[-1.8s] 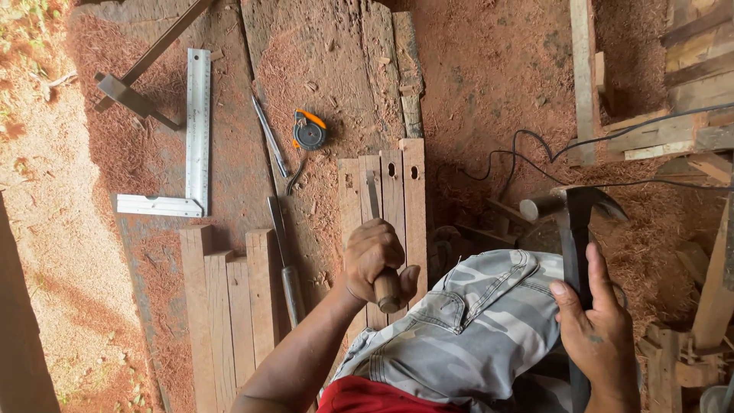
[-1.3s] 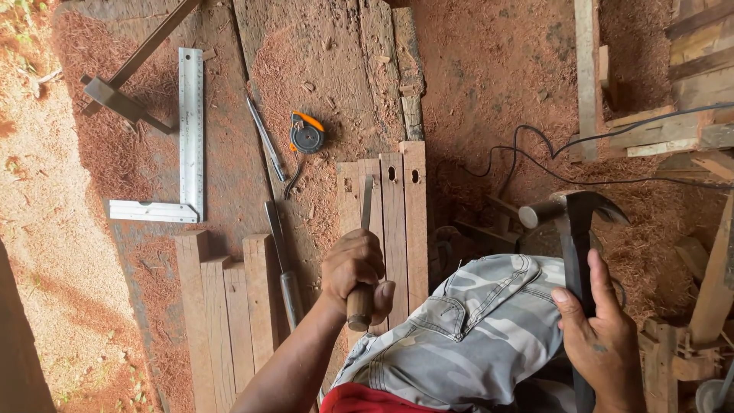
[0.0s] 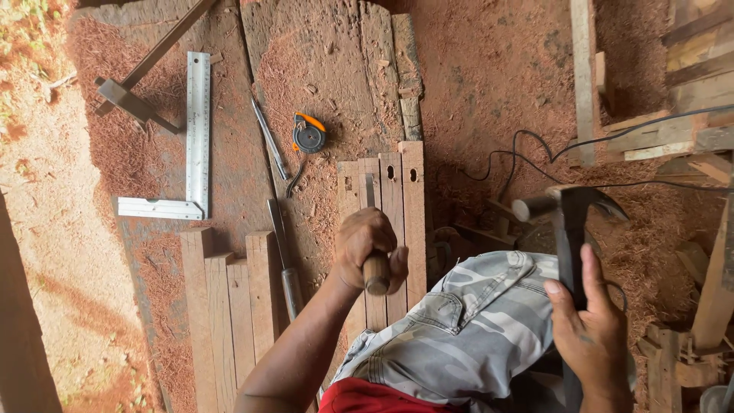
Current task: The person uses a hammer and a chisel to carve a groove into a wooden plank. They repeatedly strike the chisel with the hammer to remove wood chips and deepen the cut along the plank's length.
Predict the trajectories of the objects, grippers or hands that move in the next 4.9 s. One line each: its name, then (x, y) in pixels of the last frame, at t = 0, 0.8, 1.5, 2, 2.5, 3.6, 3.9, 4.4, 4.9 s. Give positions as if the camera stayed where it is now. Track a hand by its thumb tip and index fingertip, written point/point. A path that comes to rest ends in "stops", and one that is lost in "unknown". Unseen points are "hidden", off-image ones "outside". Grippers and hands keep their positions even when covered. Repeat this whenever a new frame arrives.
black claw hammer: (571, 258) (571, 289) (676, 284) (395, 265) (423, 264) (553, 275) (552, 279) (555, 289) (561, 279)
narrow chisel with brown wooden handle: (373, 239) (351, 272) (328, 260) (324, 285) (336, 285) (346, 193) (334, 199) outside outside
left hand: (400, 243)/(385, 248) (385, 178)/(366, 179) (374, 171)/(355, 180) (377, 189)/(366, 188) (361, 181)/(348, 181) (319, 69)/(308, 81) (294, 91)/(312, 89) (347, 262)/(361, 262) (389, 307)/(379, 297)
right hand: (550, 284)/(585, 247) (536, 348)/(604, 286) (632, 381)/(693, 274) (396, 302)/(403, 253) (422, 298)/(430, 249) (540, 283)/(571, 242) (542, 286)/(573, 243) (536, 294)/(578, 257) (543, 293)/(578, 250)

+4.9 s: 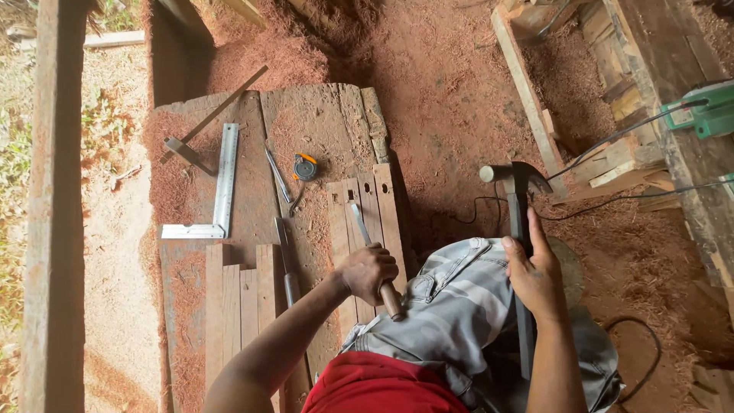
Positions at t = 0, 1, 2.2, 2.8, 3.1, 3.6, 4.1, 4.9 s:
black claw hammer: (520, 229) (510, 231) (514, 232) (509, 231) stops
narrow chisel with brown wooden handle: (375, 259) (369, 248) (319, 243) (312, 251) stops
wide chisel with metal-capped handle: (287, 271) (287, 271) (287, 271) (297, 274) (281, 206) (324, 161) (350, 168) (327, 168)
left hand: (391, 293)/(380, 283) (378, 288)/(374, 272) (323, 265)/(338, 261) (298, 312)/(318, 296) (295, 207)/(292, 189) (328, 140)/(321, 141) (362, 162)/(351, 152) (341, 152)/(335, 158)
right hand: (504, 238)/(531, 207) (497, 239)/(522, 207) (500, 239)/(525, 205) (498, 241)/(523, 204) (496, 238)/(522, 203) stops

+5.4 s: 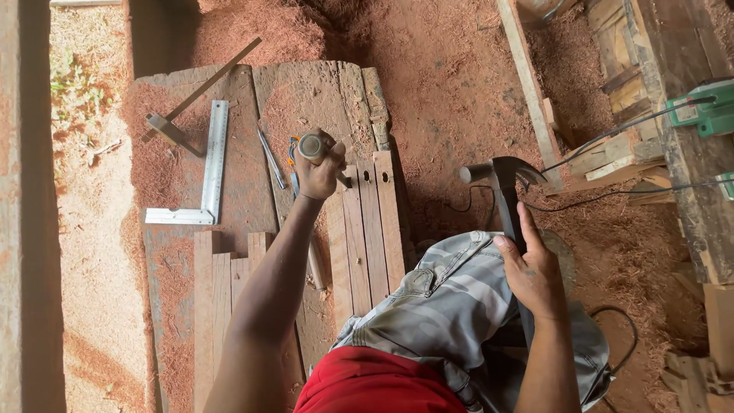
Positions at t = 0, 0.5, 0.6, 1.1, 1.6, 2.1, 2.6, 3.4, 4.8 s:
black claw hammer: (512, 225) (511, 223) (511, 223) (510, 224) (510, 224) (510, 223) (511, 224) (518, 224) (387, 203)
wide chisel with metal-capped handle: (325, 159) (322, 163) (322, 165) (322, 163) (325, 162) (329, 148) (332, 165) (333, 172) (340, 176)
left hand: (341, 146)/(332, 149) (338, 152)/(332, 156) (338, 154)/(331, 157) (337, 151)/(329, 153) (342, 148)/(335, 155) (343, 131)/(336, 136) (351, 153)/(341, 158) (356, 166)/(343, 167) (365, 165)/(358, 164)
right hand: (497, 236)/(523, 201) (495, 235)/(522, 200) (495, 234)/(522, 200) (495, 236)/(521, 202) (494, 235)/(520, 203) (495, 235)/(520, 202) (496, 235)/(522, 202) (499, 235)/(530, 204) (387, 225)/(385, 175)

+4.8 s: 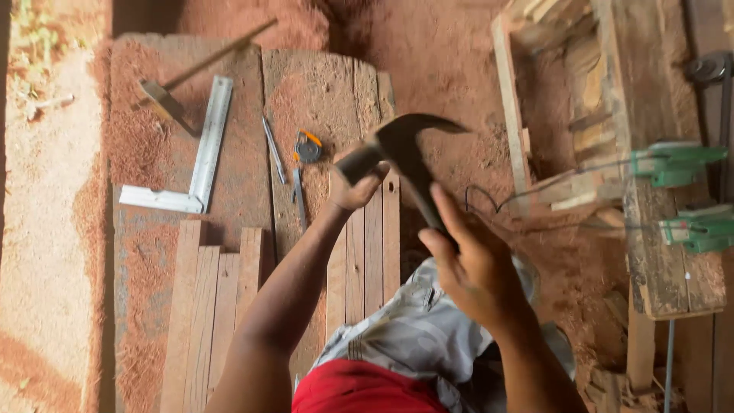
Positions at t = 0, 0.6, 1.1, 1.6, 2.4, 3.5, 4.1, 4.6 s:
black claw hammer: (431, 212) (478, 196) (458, 246) (504, 241) (519, 236) (490, 245) (501, 245) (508, 235)
wide chisel with metal-capped handle: (357, 174) (359, 160) (347, 168) (337, 167) (344, 154) (370, 167) (367, 167) (384, 151)
left hand: (385, 167)/(376, 165) (383, 159)/(372, 157) (376, 167)/(360, 163) (364, 154)/(351, 160) (362, 132)/(356, 143) (388, 175)/(381, 168) (391, 172)/(380, 168) (412, 163)/(404, 152)
right hand: (427, 233)/(435, 184) (465, 226)/(497, 183) (458, 251)/(469, 211) (497, 251)/(519, 221) (507, 246)/(532, 220) (484, 250)/(506, 224) (494, 253)/(515, 226) (495, 246)/(523, 220)

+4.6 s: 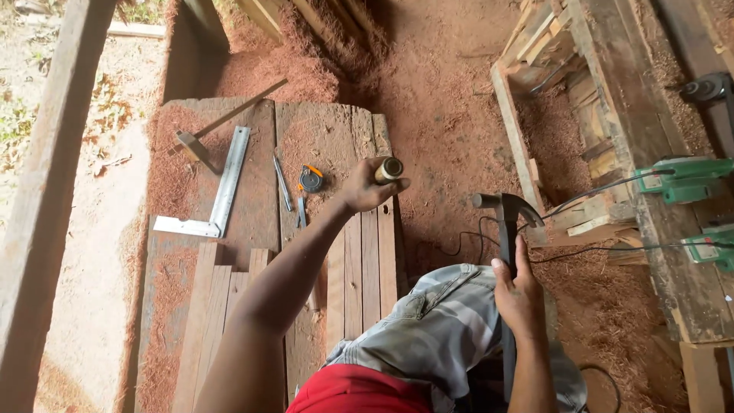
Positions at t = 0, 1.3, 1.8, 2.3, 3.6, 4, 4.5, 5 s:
black claw hammer: (508, 248) (501, 254) (495, 252) (491, 251) (507, 260) stops
wide chisel with metal-capped handle: (383, 174) (381, 205) (388, 207) (388, 205) (387, 205) (386, 200) stops
left hand: (408, 184)/(402, 175) (399, 209)/(400, 201) (407, 216)/(400, 213) (403, 217)/(406, 212) (405, 213)/(404, 206) stops

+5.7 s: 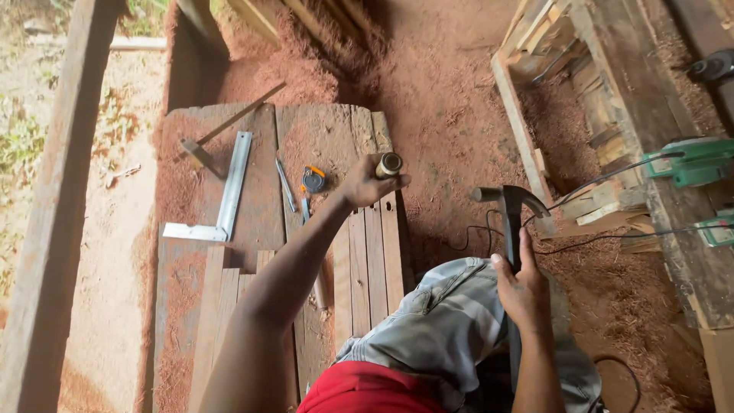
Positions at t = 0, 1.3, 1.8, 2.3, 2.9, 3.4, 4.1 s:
black claw hammer: (513, 241) (510, 242) (511, 244) (511, 238) (421, 225) (415, 219) (423, 219)
wide chisel with metal-capped handle: (384, 170) (389, 187) (385, 187) (385, 173) (382, 175) (374, 177) (365, 179)
left hand: (406, 184)/(400, 175) (408, 200)/(400, 193) (405, 198)/(399, 192) (405, 186)/(400, 183) (396, 193)/(397, 183) (390, 192)/(392, 185) (383, 192)/(379, 190)
right hand: (493, 256)/(525, 228) (492, 256)/(525, 227) (493, 256)/(526, 228) (493, 254)/(523, 224) (413, 245)/(429, 206) (415, 240)/(436, 203) (419, 246)/(434, 205)

